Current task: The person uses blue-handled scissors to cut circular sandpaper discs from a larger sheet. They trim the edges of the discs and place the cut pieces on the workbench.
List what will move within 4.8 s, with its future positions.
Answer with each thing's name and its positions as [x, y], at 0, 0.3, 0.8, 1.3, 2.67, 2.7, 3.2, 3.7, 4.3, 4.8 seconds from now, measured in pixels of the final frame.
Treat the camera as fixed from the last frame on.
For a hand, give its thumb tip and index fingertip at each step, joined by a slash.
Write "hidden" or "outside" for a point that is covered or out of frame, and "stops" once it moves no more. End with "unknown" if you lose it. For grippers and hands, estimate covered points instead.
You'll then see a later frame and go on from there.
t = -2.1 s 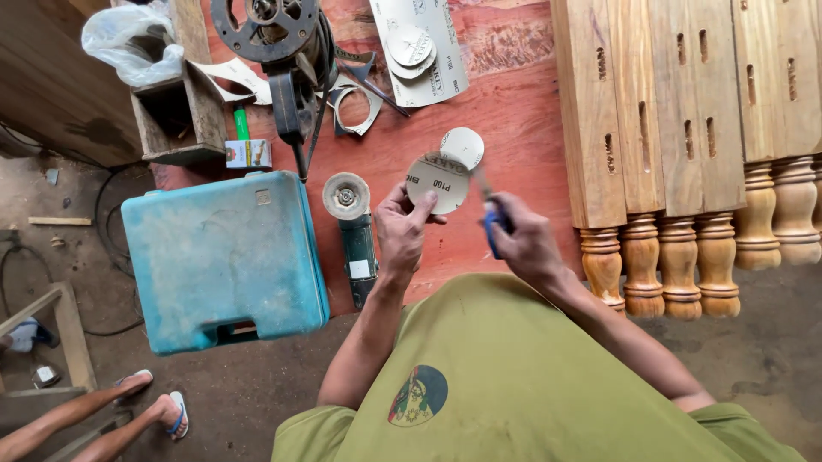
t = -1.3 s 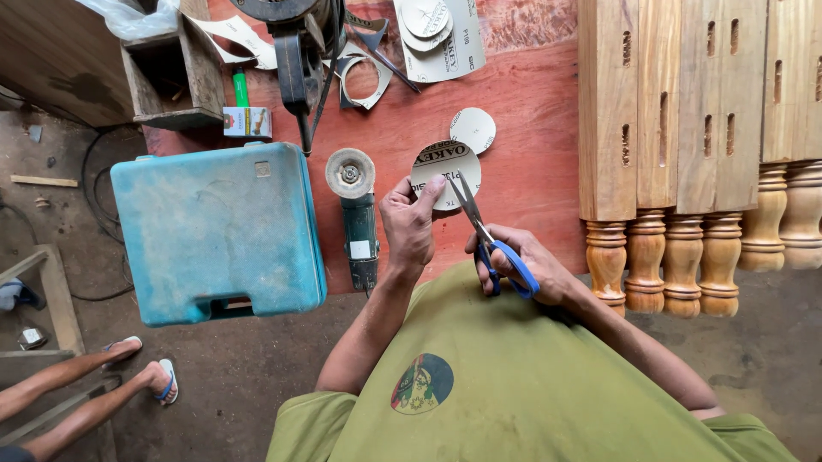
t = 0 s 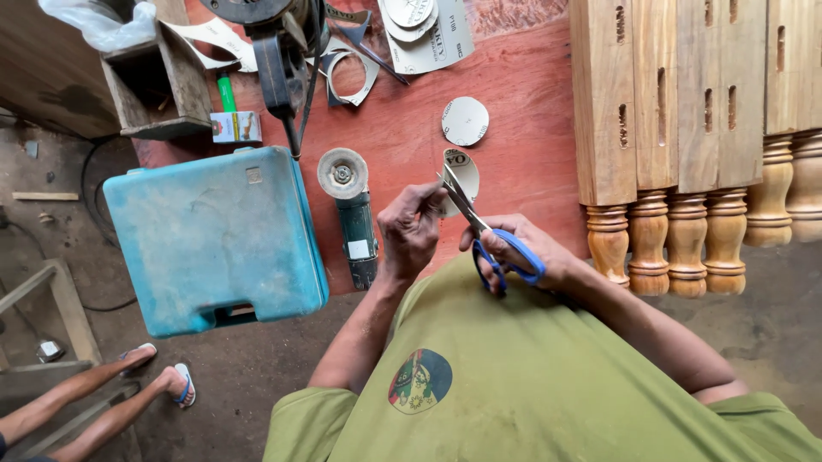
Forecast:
blue-handled scissors: [480, 227] [469, 226] [472, 229] [473, 230] [495, 152] [498, 149] [496, 158] [478, 220] [466, 226] [466, 229]
round sandpaper disc printed P100: [457, 181] [442, 171] [446, 172] [448, 174] [452, 183] [453, 180] [450, 180] [424, 169] stops
left hand: [443, 189]/[444, 190] [421, 175]/[431, 189] [429, 177]/[438, 201] [431, 184]/[438, 198] [435, 188]/[435, 163] [439, 186]/[434, 164] [438, 184]/[450, 185] [416, 170]/[418, 167] [413, 169]/[418, 176] [408, 171]/[411, 176]
right hand: [482, 233]/[467, 249] [454, 243]/[456, 250] [458, 245]/[464, 250] [459, 248]/[456, 245] [465, 178]/[474, 159] [467, 174]/[476, 157] [468, 175]/[475, 162] [463, 244]/[462, 222] [459, 251]/[454, 240] [461, 252]/[454, 241]

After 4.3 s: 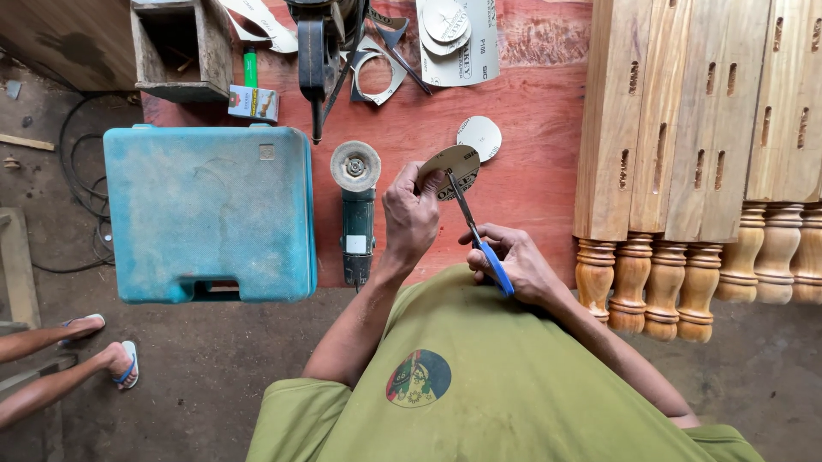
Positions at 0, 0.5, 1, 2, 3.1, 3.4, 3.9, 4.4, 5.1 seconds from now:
blue-handled scissors: [475, 234] [475, 236] [477, 235] [475, 238] [507, 166] [508, 168] [504, 174] [509, 215] [478, 237]
round sandpaper disc printed P100: [450, 172] [445, 169] [451, 177] [455, 186] [467, 197] [467, 197] [466, 200] [449, 185] [450, 179]
left hand: [437, 168]/[439, 177] [433, 169]/[433, 175] [441, 173]/[440, 180] [439, 183]/[443, 199] [462, 201]/[466, 198] [462, 203]/[466, 200] [460, 203]/[467, 198] [440, 192]/[447, 197] [439, 184]/[444, 192]
right hand: [465, 256]/[460, 245] [468, 257]/[460, 246] [469, 252]/[461, 245] [457, 256]/[462, 252] [481, 189]/[482, 168] [484, 189]/[485, 167] [483, 195]/[482, 183] [485, 238]/[487, 207] [469, 259]/[463, 251]

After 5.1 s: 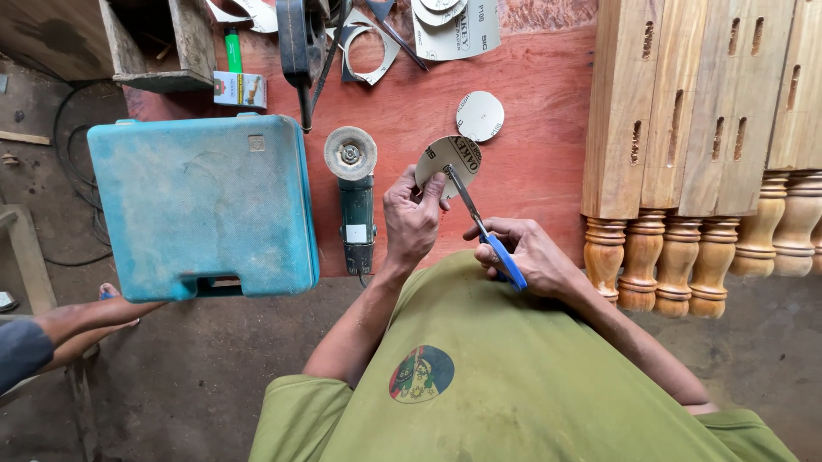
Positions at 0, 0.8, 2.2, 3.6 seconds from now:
blue-handled scissors: [482, 227] [480, 228] [503, 173] [474, 222]
left hand: [438, 174]/[444, 181] [440, 176]/[447, 192] [460, 177]/[448, 176] [436, 161]/[441, 176]
right hand: [472, 251]/[466, 241] [467, 253]/[463, 241] [471, 192]/[483, 160] [461, 246]/[457, 231]

